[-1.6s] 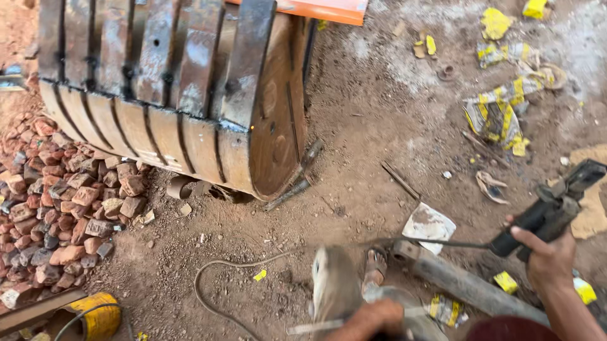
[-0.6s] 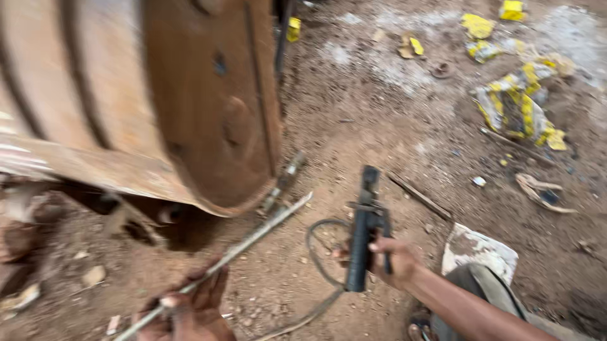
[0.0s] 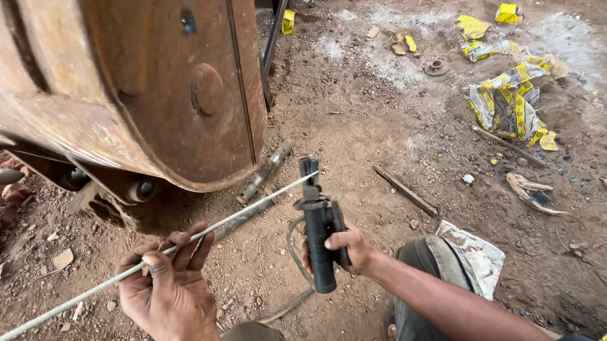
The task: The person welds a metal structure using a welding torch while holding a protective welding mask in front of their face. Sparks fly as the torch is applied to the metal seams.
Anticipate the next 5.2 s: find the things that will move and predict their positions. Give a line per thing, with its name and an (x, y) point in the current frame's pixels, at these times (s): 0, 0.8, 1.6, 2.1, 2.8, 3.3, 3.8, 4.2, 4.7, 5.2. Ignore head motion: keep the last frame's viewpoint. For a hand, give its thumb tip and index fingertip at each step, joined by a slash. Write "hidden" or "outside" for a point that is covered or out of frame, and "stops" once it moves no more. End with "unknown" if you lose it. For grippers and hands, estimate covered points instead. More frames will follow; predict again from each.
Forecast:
black welding electrode holder with cable: (319, 227) (315, 231) (365, 183) (363, 172) (350, 114) (368, 115) (336, 152) (331, 168) (325, 162) (319, 159)
thin grey welding electrode rod: (156, 258) (164, 253) (351, 69) (318, 62) outside outside (271, 3) (262, 33) (254, 21) (250, 20)
left hand: (145, 254)/(156, 246) (156, 247)/(161, 240) (157, 222)/(158, 206) (136, 219)/(142, 212) (44, 81)/(50, 97) (76, 160)/(84, 157) (74, 159)/(73, 146) (69, 164)/(46, 138) (66, 167)/(36, 137) (73, 167)/(46, 137)
right hand: (331, 247)/(308, 234) (325, 251)/(312, 242) (368, 181)/(356, 184) (388, 155)/(355, 164) (377, 95)/(343, 97) (386, 97)/(358, 104) (353, 135)/(328, 137) (348, 154)/(322, 157) (342, 148)/(315, 152) (337, 142)/(312, 148)

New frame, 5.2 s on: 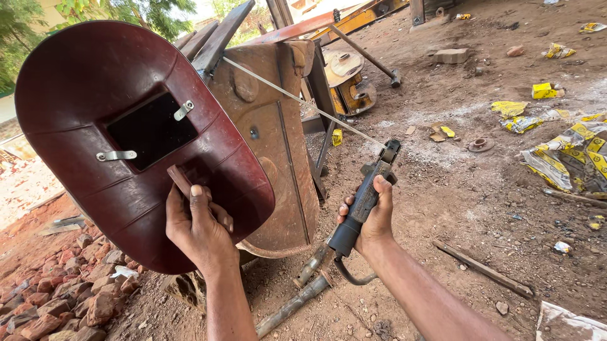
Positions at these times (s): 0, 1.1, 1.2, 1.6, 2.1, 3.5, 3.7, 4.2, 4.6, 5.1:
black welding electrode holder with cable: (366, 197) (363, 210) (363, 209) (363, 209) (362, 210) (363, 204) stops
thin grey welding electrode rod: (304, 102) (324, 130) (326, 133) (329, 135) (331, 136) (334, 134) stops
maroon handheld welding mask: (146, 146) (192, 122) (195, 121) (200, 121) (207, 121) (207, 124) (207, 125) (210, 119) stops
left hand: (196, 184)/(184, 171) (228, 176)/(214, 160) (231, 175)/(218, 158) (232, 173)/(219, 156) (235, 174)/(224, 158) (235, 178)/(224, 163) stops
right hand: (378, 178)/(359, 191) (379, 189)/(357, 200) (379, 190)/(357, 201) (378, 189)/(357, 201) (377, 190)/(355, 201) (374, 186)/(356, 198) stops

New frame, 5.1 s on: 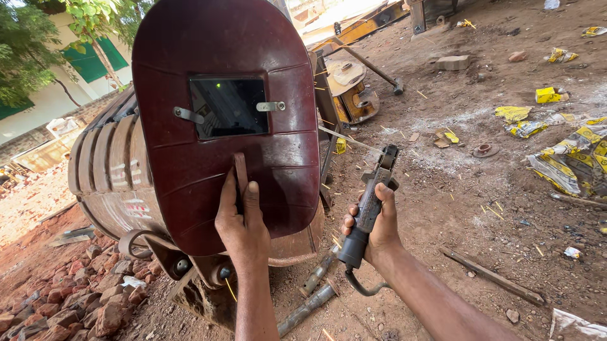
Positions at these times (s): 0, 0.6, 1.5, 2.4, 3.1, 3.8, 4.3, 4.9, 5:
black welding electrode holder with cable: (370, 204) (368, 202) (368, 203) (365, 202) (364, 202) (362, 199) (360, 202) (400, 155) (395, 160)
thin grey welding electrode rod: (346, 138) (347, 135) (346, 135) (345, 136) (343, 136) (342, 134) (342, 136) (386, 79) (361, 83)
maroon handheld welding mask: (226, 123) (227, 124) (226, 125) (225, 126) (222, 126) (225, 130) (222, 129) (143, 159) (149, 164)
left hand: (252, 182)/(236, 164) (253, 184)/(238, 164) (251, 185)/(238, 170) (251, 186)/(239, 170) (249, 188)/(237, 173) (250, 191)/(239, 173) (249, 191)/(236, 176) (194, 198)/(200, 197) (194, 199)/(203, 197)
right hand: (381, 185)/(363, 199) (381, 183)/(363, 197) (379, 183)/(362, 197) (376, 183)/(358, 197) (375, 183)/(357, 197) (373, 180)/(357, 195) (374, 181)/(355, 196) (409, 141)/(387, 155) (403, 146)/(384, 159)

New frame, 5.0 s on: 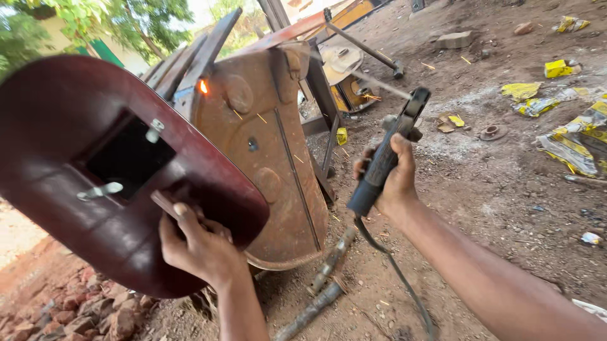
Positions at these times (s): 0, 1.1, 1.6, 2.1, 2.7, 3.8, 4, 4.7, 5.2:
black welding electrode holder with cable: (390, 151) (377, 173) (372, 172) (370, 173) (369, 173) (367, 176) stops
thin grey welding electrode rod: (349, 71) (294, 96) (333, 109) (332, 109) (336, 110) stops
maroon handheld welding mask: (128, 174) (137, 153) (198, 130) (196, 131) (197, 133) (204, 129) stops
left hand: (179, 206)/(189, 203) (192, 194)/(198, 197) (236, 187)/(227, 178) (234, 187)/(228, 179) (234, 190)/(227, 180) stops
right hand: (397, 135)/(379, 149) (386, 154)/(367, 170) (379, 152)/(362, 169) (380, 153)/(362, 168) (377, 154)/(360, 169) stops

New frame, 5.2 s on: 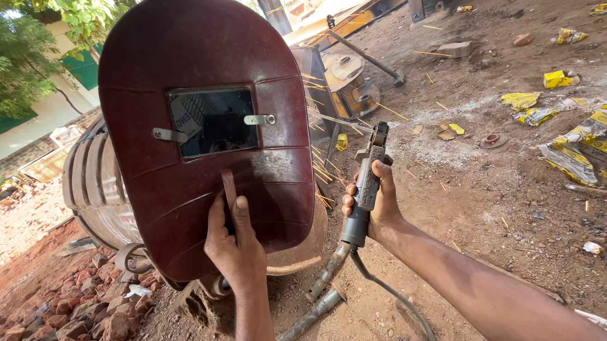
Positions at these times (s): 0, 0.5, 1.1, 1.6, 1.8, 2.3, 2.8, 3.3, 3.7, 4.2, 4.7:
black welding electrode holder with cable: (367, 183) (365, 182) (364, 181) (364, 182) (363, 181) (362, 181) (361, 179) (360, 179) (359, 178) (389, 174) (410, 164)
thin grey welding electrode rod: (340, 121) (342, 122) (341, 122) (340, 122) (342, 121) (340, 121) (339, 119) (339, 120) (338, 119) (385, 117) hidden
maroon handheld welding mask: (209, 137) (210, 136) (208, 137) (205, 136) (207, 136) (208, 136) (206, 137) (206, 137) (203, 137) (204, 189) (179, 227)
left hand: (240, 200)/(232, 191) (241, 199)/(232, 190) (242, 200)/(233, 191) (240, 200)/(231, 190) (241, 200)/(231, 191) (241, 201)/(233, 191) (241, 201)/(231, 191) (242, 201)/(233, 191) (240, 201)/(231, 191) (215, 197)/(210, 186) (137, 239)/(160, 234)
right hand: (378, 162)/(360, 177) (375, 161)/(357, 177) (374, 160)/(356, 176) (372, 161)/(355, 179) (372, 160)/(355, 177) (372, 160)/(355, 175) (372, 158)/(354, 174) (369, 158)/(352, 176) (369, 157)/(352, 173) (408, 152)/(379, 172) (465, 131)/(422, 142)

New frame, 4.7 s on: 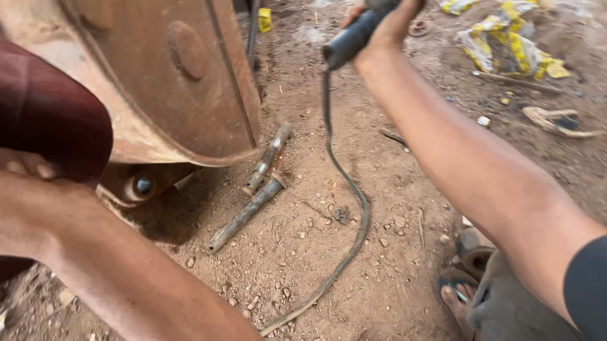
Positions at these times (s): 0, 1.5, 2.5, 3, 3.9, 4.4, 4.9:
black welding electrode holder with cable: (358, 30) (318, 36) (312, 31) stops
maroon handheld welding mask: (46, 114) outside outside outside outside outside outside
left hand: outside/(12, 123) (32, 48)/(83, 64) (159, 34)/(160, 46) (151, 36)/(165, 53) (147, 35)/(165, 62) (150, 38)/(159, 57) (149, 38)/(159, 58)
right hand: outside outside/(306, 33) outside/(301, 28) stops

